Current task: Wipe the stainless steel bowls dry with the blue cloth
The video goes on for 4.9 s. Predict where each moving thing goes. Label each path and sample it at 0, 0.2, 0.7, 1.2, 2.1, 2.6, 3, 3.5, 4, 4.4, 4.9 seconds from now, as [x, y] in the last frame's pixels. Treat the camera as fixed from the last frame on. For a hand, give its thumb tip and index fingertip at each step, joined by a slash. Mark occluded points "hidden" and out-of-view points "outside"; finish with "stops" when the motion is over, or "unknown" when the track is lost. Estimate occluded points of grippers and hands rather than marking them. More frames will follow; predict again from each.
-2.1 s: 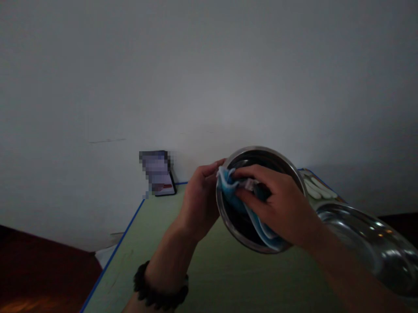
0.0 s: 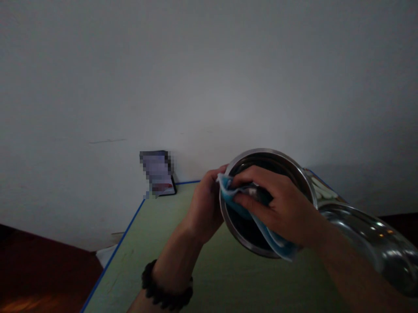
round stainless steel bowl: [268, 203] [273, 196] [264, 200] [266, 201] [257, 199] [261, 204] [265, 208] [267, 200] [266, 200] [267, 209] [264, 210]
blue cloth: [252, 213] [255, 198] [249, 214] [250, 212] [248, 212] [251, 204] [247, 211] [253, 200] [252, 213] [256, 225] [255, 226]
left hand: [228, 170]/[244, 174] [234, 163]/[262, 160] [227, 164]/[249, 170] [228, 164]/[246, 171] [230, 167]/[245, 168] unknown
right hand: [239, 197]/[231, 187] [250, 175]/[249, 162] [232, 209]/[227, 192] [233, 200]/[228, 185] [233, 216]/[224, 209] [238, 186]/[239, 172] [237, 192]/[235, 178] [243, 180]/[242, 167] [238, 192]/[233, 180] [234, 204]/[229, 193] [233, 212]/[228, 203]

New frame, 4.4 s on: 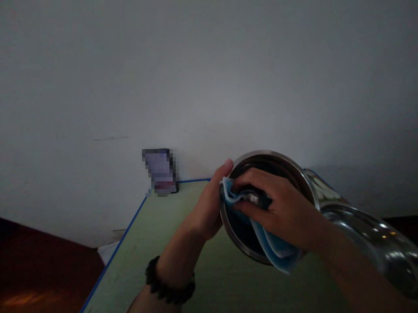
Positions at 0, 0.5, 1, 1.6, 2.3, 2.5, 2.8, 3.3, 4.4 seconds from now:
round stainless steel bowl: [269, 208] [266, 208] [262, 207] [259, 207] [239, 186] [230, 180] [224, 175] [252, 180] [264, 209]
blue cloth: [258, 223] [256, 224] [253, 221] [255, 219] [250, 183] [247, 179] [243, 181] [265, 178] [275, 180]
left hand: [232, 163]/[257, 174] [232, 164]/[256, 176] [233, 167]/[251, 181] [236, 168]/[247, 193] [216, 158]/[233, 162] [208, 156]/[225, 159] [201, 155]/[216, 159] [235, 175]/[239, 151] [256, 179]/[259, 168]
right hand: [236, 202]/[231, 191] [235, 210]/[230, 200] [236, 216]/[226, 205] [253, 230]/[237, 237] [261, 189]/[250, 165] [261, 188]/[243, 174] [262, 193]/[249, 184] [261, 171]/[280, 141] [272, 176]/[272, 171]

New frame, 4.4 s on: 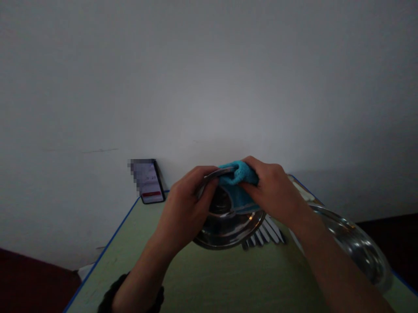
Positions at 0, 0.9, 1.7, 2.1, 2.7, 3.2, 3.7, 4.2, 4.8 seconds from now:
round stainless steel bowl: [229, 208] [225, 200] [215, 178] [240, 209] [239, 229] [236, 205] [229, 194] [232, 214] [235, 219]
blue cloth: [240, 183] [244, 185] [241, 170] [245, 183] [241, 196] [249, 188] [248, 181] [244, 191] [243, 192]
left hand: [220, 182]/[224, 173] [208, 177]/[210, 163] [192, 172]/[181, 155] [221, 183]/[223, 180] [220, 190]/[209, 208] [213, 186]/[204, 203] [205, 179]/[196, 202] [215, 186]/[211, 195] [217, 188]/[210, 199]
right hand: [237, 180]/[237, 176] [241, 175]/[239, 171] [244, 161]/[249, 165] [240, 178]/[247, 180] [234, 186]/[238, 188] [245, 179]/[246, 181] [247, 172]/[250, 175] [238, 182]/[241, 185] [241, 184]/[240, 184]

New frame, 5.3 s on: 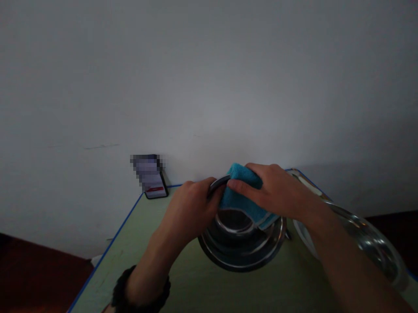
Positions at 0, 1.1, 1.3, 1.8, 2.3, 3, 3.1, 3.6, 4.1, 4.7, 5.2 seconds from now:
round stainless steel bowl: [242, 223] [243, 231] [244, 232] [240, 220] [238, 227] [236, 216] [237, 222] [237, 195] [236, 218] [234, 193] [239, 209]
blue cloth: [248, 194] [253, 200] [253, 202] [252, 195] [250, 201] [253, 197] [252, 198] [255, 182] [252, 193] [253, 180] [255, 189]
left hand: [224, 188]/[217, 200] [231, 196]/[222, 196] [230, 193]/[222, 197] [220, 182]/[216, 190] [221, 189]/[213, 202] [221, 182]/[211, 191] [226, 184]/[215, 192] [210, 171]/[202, 171] [226, 186]/[223, 191] [207, 175]/[207, 178] [219, 182]/[215, 192]
right hand: [232, 185]/[247, 187] [234, 184]/[246, 191] [234, 187]/[243, 190] [239, 177]/[247, 181] [236, 186]/[243, 188] [242, 182]/[246, 184] [241, 186]/[245, 187] [249, 165]/[262, 170] [237, 184]/[254, 179] [246, 166]/[264, 169] [244, 176]/[259, 173]

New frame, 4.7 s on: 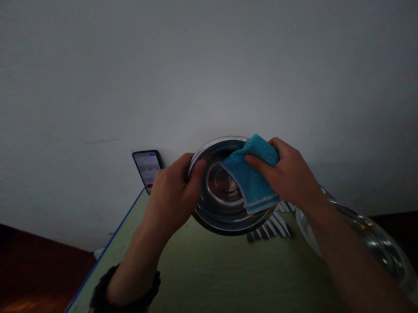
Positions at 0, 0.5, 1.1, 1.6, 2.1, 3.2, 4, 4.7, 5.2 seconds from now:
round stainless steel bowl: [234, 185] [239, 202] stops
blue cloth: [253, 172] [256, 181] [258, 181] [260, 179] [261, 179] [258, 178] stops
left hand: [205, 165]/[206, 170] [218, 173]/[213, 184] [217, 167]/[215, 168] [218, 167]/[215, 172] [218, 168]/[215, 175] [218, 169]/[213, 181] [219, 169]/[215, 179] stops
right hand: [246, 157]/[266, 160] [244, 168]/[260, 165] [247, 164]/[262, 168] [249, 164]/[264, 166] [248, 165]/[266, 167] [247, 162]/[262, 162] stops

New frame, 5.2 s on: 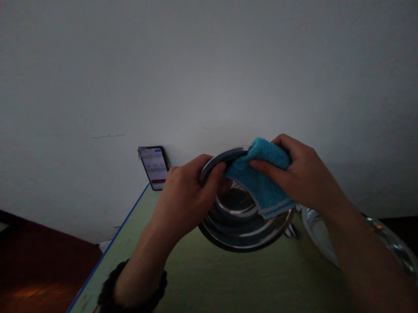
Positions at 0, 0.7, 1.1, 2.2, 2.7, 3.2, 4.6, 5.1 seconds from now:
round stainless steel bowl: [246, 199] [247, 200] [248, 204] [238, 189] [217, 195] hidden [217, 209] [218, 207]
blue cloth: [265, 176] [265, 176] [258, 173] [255, 172] [254, 156] [208, 196] [216, 217] [195, 208]
left hand: [223, 169]/[222, 177] [227, 172]/[225, 183] [236, 177]/[239, 172] [215, 180]/[227, 173] [203, 202]/[207, 195] unknown
right hand: [253, 161]/[270, 161] [250, 166]/[267, 160] [247, 168]/[260, 159] [248, 163]/[251, 161] [254, 151]/[249, 155] [206, 205]/[209, 190] [224, 232]/[213, 212] [191, 224]/[187, 200]

